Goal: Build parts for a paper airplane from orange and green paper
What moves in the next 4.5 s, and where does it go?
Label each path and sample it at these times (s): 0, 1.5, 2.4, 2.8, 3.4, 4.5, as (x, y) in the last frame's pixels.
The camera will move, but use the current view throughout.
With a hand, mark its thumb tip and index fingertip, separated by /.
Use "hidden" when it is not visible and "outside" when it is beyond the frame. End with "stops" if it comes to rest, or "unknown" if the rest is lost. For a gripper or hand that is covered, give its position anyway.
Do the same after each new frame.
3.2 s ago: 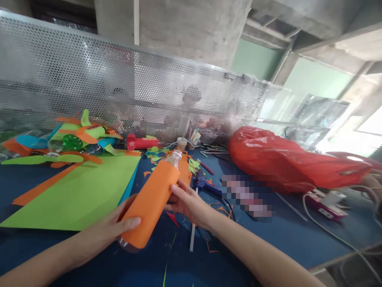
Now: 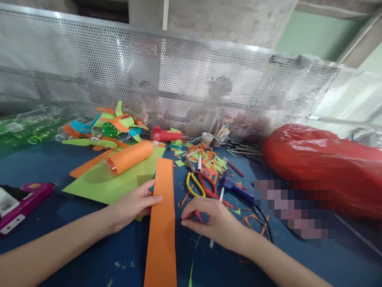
long orange paper strip: (162, 219) (168, 219) (183, 222) (185, 223) (186, 233) (185, 236)
purple pen: (234, 167) (234, 167) (234, 167) (234, 160) (235, 137) (194, 202)
translucent pen cap: hidden hidden hidden hidden (228, 119) (168, 204)
left hand: (167, 196)/(170, 183) (168, 206)/(162, 172) (166, 215)/(180, 213) (165, 214)/(187, 217) (167, 220)/(188, 222) (172, 209)/(175, 193)
right hand: (183, 222)/(183, 221) (187, 213)/(182, 204) (213, 177)/(209, 177) (225, 167)/(227, 163) (235, 145)/(237, 138) (184, 195)/(187, 205)

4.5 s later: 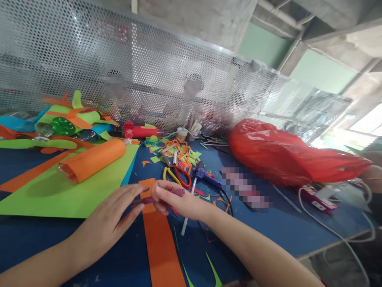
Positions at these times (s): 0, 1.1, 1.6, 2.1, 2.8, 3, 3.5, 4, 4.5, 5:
purple pen: (164, 196) (160, 203) (163, 190) (167, 182) (167, 197) (166, 198) (170, 205) (184, 174) (180, 175) (171, 178)
translucent pen cap: (137, 203) hidden (145, 204) (149, 195) (142, 208) hidden hidden hidden (145, 159) (144, 163)
left hand: (143, 207)/(147, 190) (150, 212)/(149, 220) (148, 209)/(144, 219) (130, 177)/(141, 174) (147, 210)/(147, 212) (146, 212)/(143, 209) (145, 223)/(140, 237) (140, 190)/(133, 205) (148, 161)/(143, 163) (151, 245)/(159, 220)
right hand: (152, 191)/(157, 200) (140, 207)/(154, 201) (145, 193)/(152, 194) (156, 178)/(162, 186) (146, 194)/(155, 195) (145, 193)/(155, 197) (147, 208)/(158, 206) (169, 168)/(178, 176) (168, 167)/(175, 176) (162, 170)/(163, 178)

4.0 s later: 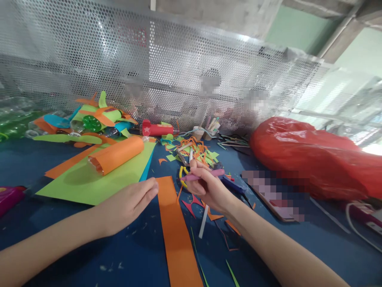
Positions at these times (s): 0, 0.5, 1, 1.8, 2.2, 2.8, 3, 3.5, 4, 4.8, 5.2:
purple pen: (203, 175) (198, 176) (188, 178) (174, 183) (173, 184) (178, 179) (181, 179) (186, 180) (187, 181) (175, 185) (175, 186)
left hand: (159, 188)/(152, 202) (165, 159)/(160, 161) (169, 244)/(176, 219) (168, 241)/(175, 217) stops
right hand: (189, 168)/(198, 177) (186, 167)/(193, 177) (181, 170)/(181, 178) (164, 178)/(174, 182) (163, 179)/(173, 183) (170, 175)/(177, 179) (174, 175)/(181, 179) (179, 177)/(186, 180) (180, 176)/(188, 180) (166, 179)/(173, 183) (166, 181)/(173, 184)

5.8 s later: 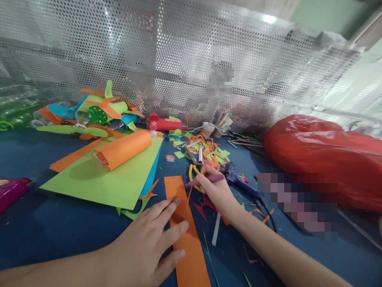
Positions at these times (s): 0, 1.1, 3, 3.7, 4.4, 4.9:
long orange paper strip: (184, 228) (185, 230) (178, 213) (181, 233) stops
purple pen: (205, 180) (210, 174) (194, 193) (193, 187) (188, 193) (187, 190)
left hand: (182, 252)/(188, 223) (176, 249)/(188, 224) (140, 243)/(142, 250) (176, 253)/(180, 221) stops
right hand: (196, 176)/(203, 179) (202, 164)/(207, 174) (184, 204)/(182, 195) (187, 179)/(191, 182) (181, 184)/(191, 191) (181, 182)/(190, 189)

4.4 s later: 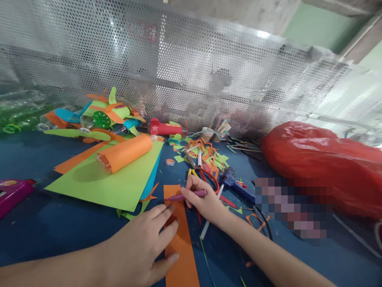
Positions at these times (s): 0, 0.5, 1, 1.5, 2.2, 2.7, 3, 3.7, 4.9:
purple pen: (187, 195) (186, 193) (190, 190) (197, 189) (198, 191) (199, 191) (197, 186) (187, 197) (199, 190)
right hand: (180, 187)/(189, 194) (180, 185)/(189, 192) (185, 183)/(194, 190) (192, 184)/(201, 188) (196, 183)/(205, 187) (196, 183)/(205, 187) (195, 176)/(202, 184) (180, 187)/(190, 194) (197, 181)/(206, 186)

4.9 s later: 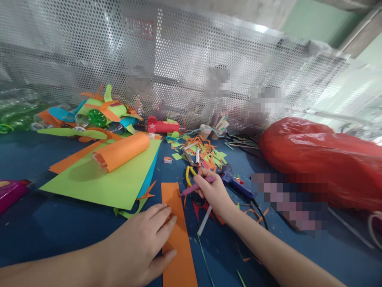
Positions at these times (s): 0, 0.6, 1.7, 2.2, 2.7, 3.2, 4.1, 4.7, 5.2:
purple pen: (196, 187) (197, 187) (196, 166) (196, 167) (192, 169) (189, 172) (197, 159) (204, 164) hidden
translucent pen cap: (168, 160) (168, 160) (168, 160) (170, 159) (178, 162) (177, 168) (190, 151) hidden hidden
left hand: (174, 248)/(180, 219) (172, 247)/(180, 218) (167, 174)/(168, 175) (175, 157)/(175, 159) (179, 163)/(181, 163) (178, 168)/(178, 167) (172, 145)/(179, 148) (181, 164)/(174, 165) (170, 198)/(170, 179)
right hand: (195, 178)/(203, 183) (195, 178)/(203, 184) (198, 168)/(198, 162) (197, 169)/(195, 167) (194, 172)/(192, 171) (192, 172)/(190, 173) (203, 166)/(196, 157) (198, 181)/(200, 175) (191, 176)/(194, 175)

